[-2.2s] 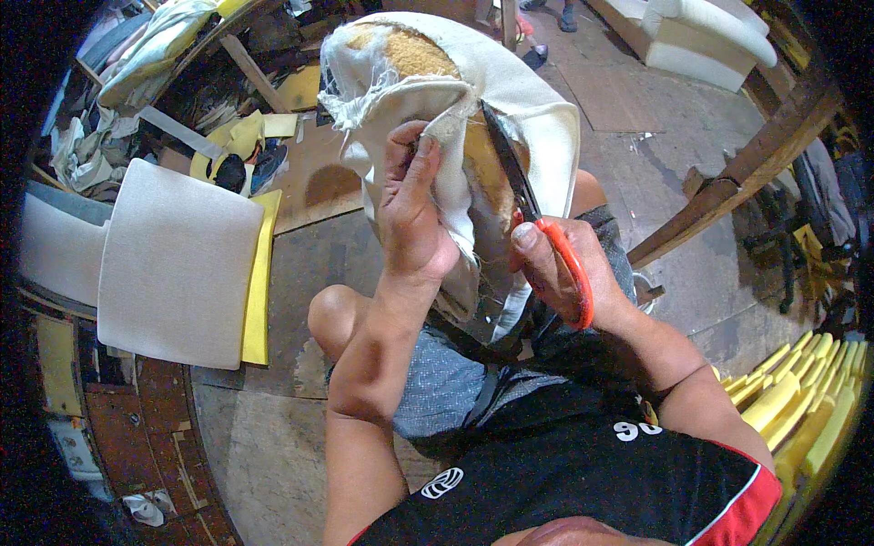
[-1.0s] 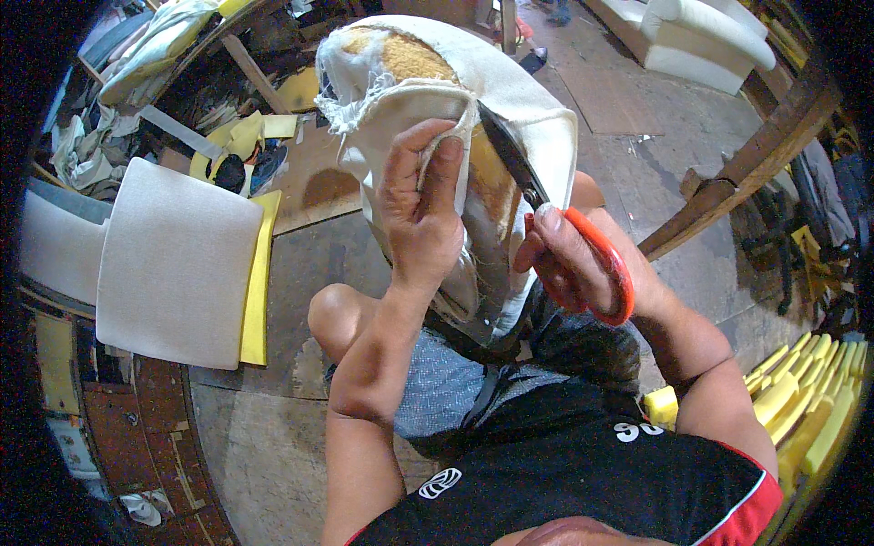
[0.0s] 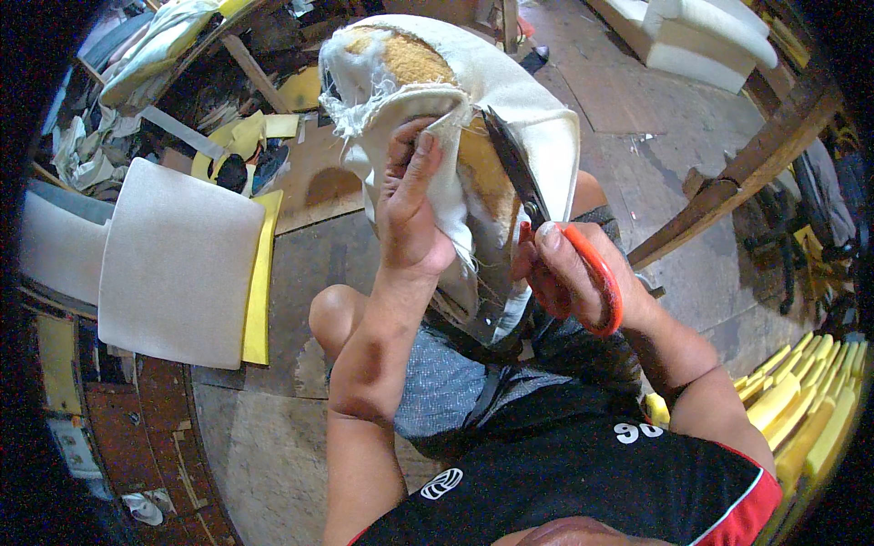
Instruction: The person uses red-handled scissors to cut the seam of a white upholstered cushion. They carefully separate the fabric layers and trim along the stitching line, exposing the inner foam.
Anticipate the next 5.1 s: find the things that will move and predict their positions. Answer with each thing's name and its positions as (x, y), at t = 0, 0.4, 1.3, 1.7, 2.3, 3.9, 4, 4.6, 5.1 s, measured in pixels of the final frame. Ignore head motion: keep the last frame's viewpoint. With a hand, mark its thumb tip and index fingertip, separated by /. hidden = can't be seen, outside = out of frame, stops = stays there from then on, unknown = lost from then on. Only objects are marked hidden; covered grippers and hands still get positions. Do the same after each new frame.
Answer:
red-handled scissors: (542, 218) (544, 212) (605, 179) (588, 175) (572, 216) (548, 231) (548, 231) (544, 238) (559, 232)
white upholstered foam cushion: (471, 153) (472, 153) (474, 152) (485, 143) (488, 136) (485, 142) stops
white fabric cushion cover: (400, 120) (401, 121) (421, 114) (437, 128) (431, 119) (423, 118) (422, 118) (420, 122) (412, 125)
left hand: (426, 139)/(432, 118) (435, 142)/(439, 122) (439, 124)/(436, 103) (458, 124)/(444, 111) (473, 135)/(438, 122) (457, 151)/(457, 131) (457, 151)/(457, 129) (456, 154)/(459, 131) (454, 153)/(454, 121)
right hand: (548, 221)/(532, 282) (547, 208)/(544, 278) (559, 196)/(559, 211) (545, 194)/(550, 198) (568, 250)/(571, 270) (557, 238)/(521, 298) (558, 237)/(521, 298) (557, 238)/(523, 304) (571, 226)/(540, 301)

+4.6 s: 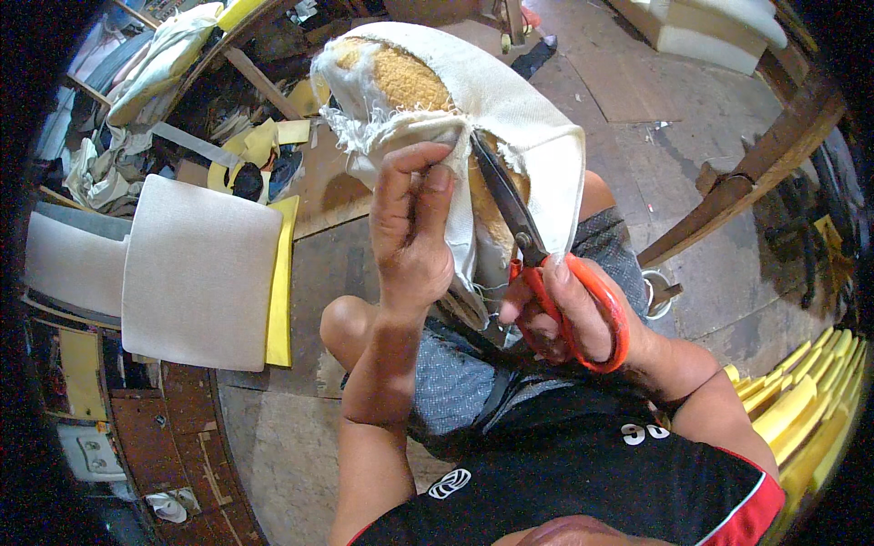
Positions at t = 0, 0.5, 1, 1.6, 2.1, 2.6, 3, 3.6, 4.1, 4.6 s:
red-handled scissors: (537, 254) (551, 248) (563, 244) (580, 221) (583, 212) (581, 212) (576, 215) (573, 211) (581, 206) (591, 64)
white upholstered foam cushion: (471, 164) (469, 164) (469, 168) (473, 167) (471, 169) (472, 166) (470, 166) (469, 168) (485, 164) (500, 164)
white fabric cushion cover: (403, 142) (394, 147) (392, 156) (392, 156) (389, 156) (390, 148) (385, 149) (381, 155) (397, 161) (412, 179)
left hand: (442, 172)/(443, 147) (439, 171)/(437, 138) (448, 178)/(447, 131) (448, 181)/(450, 147) (444, 177)/(451, 150) (430, 171)/(442, 147) (432, 173)/(442, 149) (432, 178)/(442, 155) (450, 176)/(456, 157) (477, 164)/(471, 140)
right hand: (548, 255)/(518, 320) (561, 245)/(535, 317) (566, 244)/(558, 309) (572, 221)/(591, 291) (563, 243)/(605, 260) (569, 231)/(590, 267) (567, 222)/(587, 273) (558, 238)/(588, 263) (578, 213)/(589, 260) (573, 78)/(566, 86)

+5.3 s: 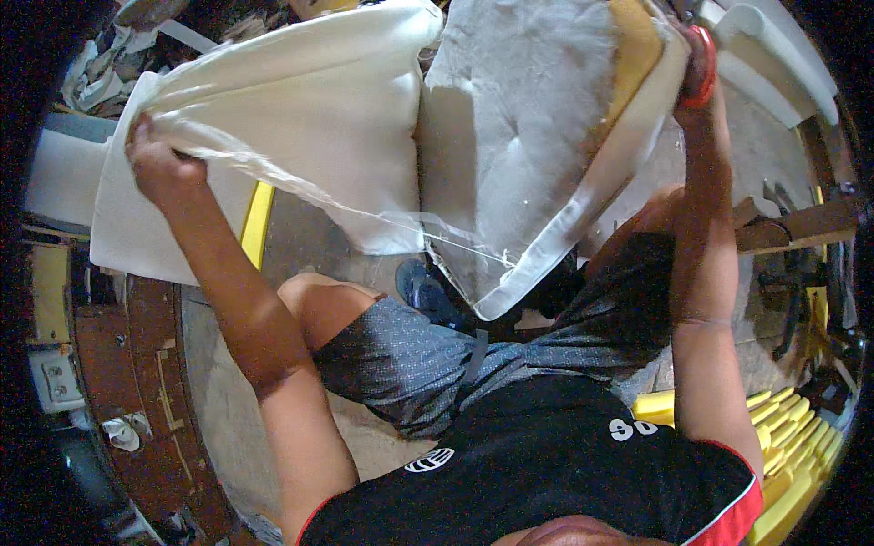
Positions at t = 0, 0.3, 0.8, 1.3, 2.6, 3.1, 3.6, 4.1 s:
red-handled scissors: (696, 57) (714, 82) (713, 101) (699, 87) (501, 85) (741, 131) (641, 76) (436, 167)
white upholstered foam cushion: (539, 143) (550, 150) (543, 169) (527, 158) (465, 156) stops
white fabric cushion cover: (321, 120) (315, 165) (297, 203) (251, 154) (397, 130) (577, 136) (515, 222) (425, 253)
left hand: (145, 117)/(147, 109) (138, 202)/(132, 205) (113, 245)/(108, 257) unknown
right hand: (681, 47)/(673, 29) (695, 59)/(673, 52) (693, 78)/(676, 76) (686, 67)/(675, 72) (477, 46)/(440, 48) (666, 95)/(686, 59) (627, 74)/(629, 74) (416, 169)/(455, 192)

